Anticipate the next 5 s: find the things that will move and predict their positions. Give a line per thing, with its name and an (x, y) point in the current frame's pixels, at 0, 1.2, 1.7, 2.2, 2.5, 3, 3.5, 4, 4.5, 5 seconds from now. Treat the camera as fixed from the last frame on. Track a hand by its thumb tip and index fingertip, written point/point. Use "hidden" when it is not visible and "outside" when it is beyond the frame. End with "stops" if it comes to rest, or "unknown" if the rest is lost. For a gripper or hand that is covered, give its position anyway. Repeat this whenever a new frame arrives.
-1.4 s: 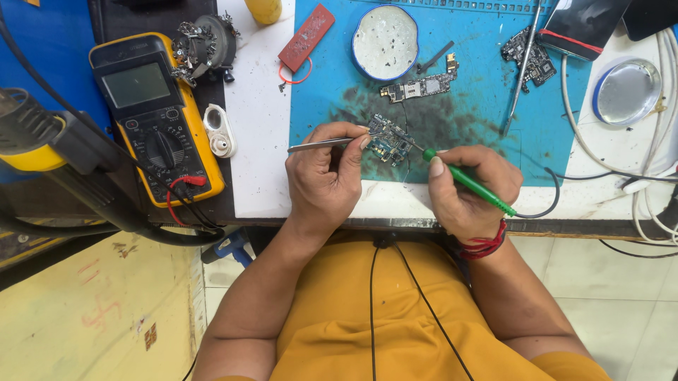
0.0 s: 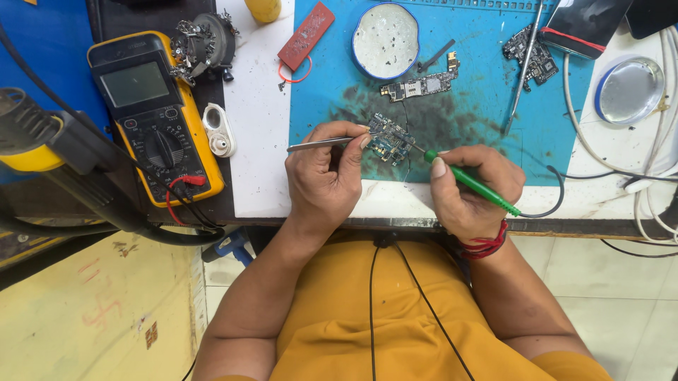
green soldering iron: (461, 176) (458, 173) (458, 173) (433, 145) (440, 147) (453, 149) (456, 180) stops
right hand: (440, 157)/(448, 157) (437, 155)/(445, 156) (439, 155)/(445, 156) (391, 167)/(414, 129) (422, 150)/(417, 124) (439, 162)/(448, 126) (438, 166)/(444, 163) (432, 164)/(439, 163) stops

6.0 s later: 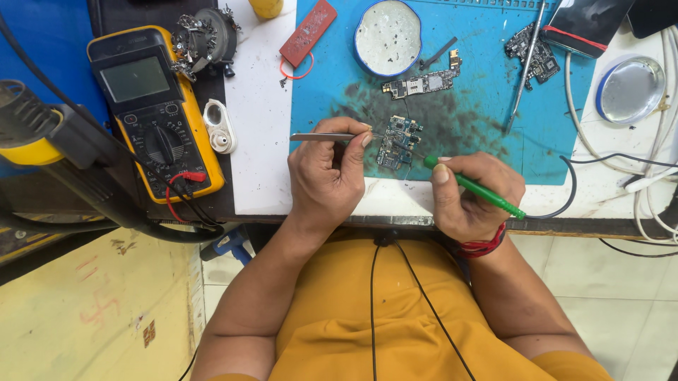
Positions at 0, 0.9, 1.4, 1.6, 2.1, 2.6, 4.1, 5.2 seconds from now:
green soldering iron: (459, 179) (456, 180) (455, 179) (456, 179) (455, 179) (459, 179) (446, 132) (453, 184)
right hand: (440, 163)/(447, 162) (438, 163)/(444, 163) (437, 164)/(442, 163) (438, 162)/(445, 161) (438, 164)/(442, 162) (442, 164)/(445, 162) (385, 164)/(426, 117) (436, 168)/(448, 169)

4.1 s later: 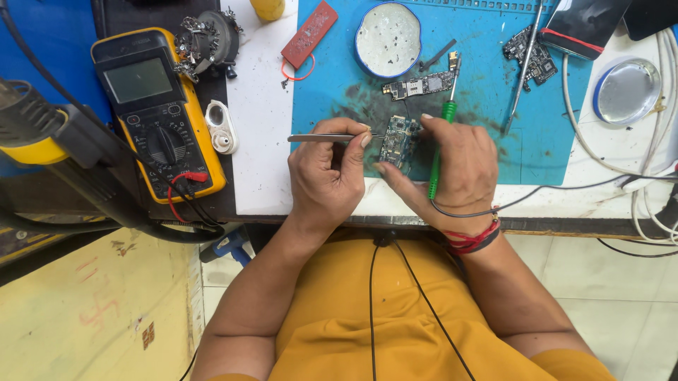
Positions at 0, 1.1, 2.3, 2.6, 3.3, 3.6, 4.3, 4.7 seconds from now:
green soldering iron: (444, 132) (452, 184) (449, 184) stops
right hand: (384, 164)/(424, 117) (434, 168)/(446, 169) (429, 169)/(442, 172) stops

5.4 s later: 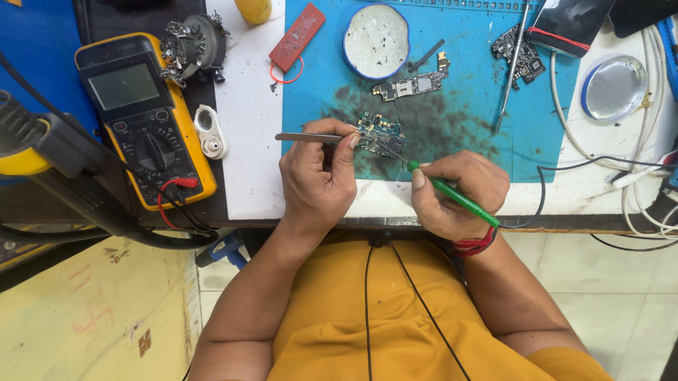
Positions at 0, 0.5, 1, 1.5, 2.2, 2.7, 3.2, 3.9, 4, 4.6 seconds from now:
green soldering iron: (438, 183) (437, 183) (437, 184) (438, 185) (446, 181) (414, 152) (423, 147) (428, 138) (429, 139) (446, 151)
left hand: (354, 134)/(350, 133) (356, 133)/(349, 131) (356, 134)/(350, 131) (356, 133)/(349, 131) (356, 133)/(349, 131) (347, 133)/(340, 129) (346, 133)/(337, 128) (349, 132)/(340, 126) (349, 132)/(342, 126) (360, 133)/(352, 127)
right hand: (418, 169)/(430, 170) (420, 167)/(431, 172) (419, 170)/(431, 173) (420, 169)/(433, 172) (428, 162)/(435, 159) (396, 163)/(394, 137) (385, 165)/(400, 130) (379, 161)/(407, 122) (384, 164)/(407, 123) (434, 147)/(450, 126)

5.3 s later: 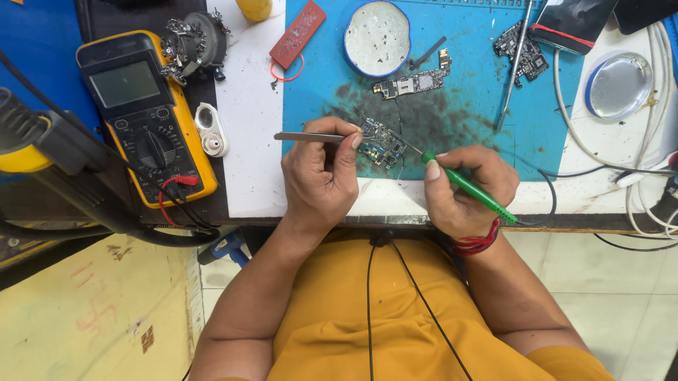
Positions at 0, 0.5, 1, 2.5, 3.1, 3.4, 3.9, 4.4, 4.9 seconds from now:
green soldering iron: (452, 176) (444, 175) (444, 176) (442, 177) (455, 174) (458, 176) (434, 166) (437, 176) (422, 168)
metal tweezers: (321, 138) (325, 138) (326, 138) (326, 137) (329, 139) (324, 139) (327, 146) (326, 154) (318, 156)
small blue-green circuit board: (380, 143) (380, 143) (380, 143) (380, 143) (380, 143) (380, 143) (387, 152) (391, 170) (381, 170)
left hand: (357, 134)/(350, 130) (358, 134)/(353, 131) (359, 133)/(352, 132) (360, 133)/(353, 131) (362, 137)/(355, 136) (360, 143)/(352, 140) (363, 145)/(353, 141) (363, 146)/(352, 142) (355, 156)/(349, 147)
right hand: (434, 160)/(445, 159) (427, 160)/(438, 162) (425, 162)/(435, 163) (424, 161)/(436, 164) (438, 159)/(449, 154) (434, 165)/(434, 156) (403, 187)/(417, 154) (403, 193)/(417, 161) (392, 196)/(406, 153)

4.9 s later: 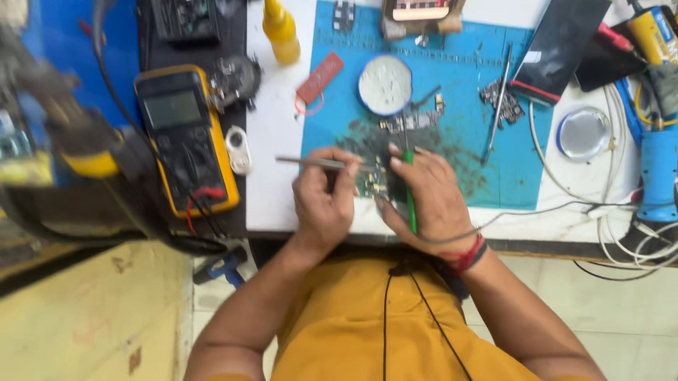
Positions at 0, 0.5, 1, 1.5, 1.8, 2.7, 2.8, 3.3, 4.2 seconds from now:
green soldering iron: (409, 175) (411, 162) (410, 164) (448, 191) (435, 199) (425, 200) stops
small blue-green circuit board: (375, 180) (371, 170) (368, 168) (372, 160) stops
right hand: (384, 201)/(396, 160) (372, 194)/(396, 148) (378, 185)/(394, 153) (437, 184)/(442, 176) (419, 190)/(423, 185) (409, 190)/(419, 184) stops

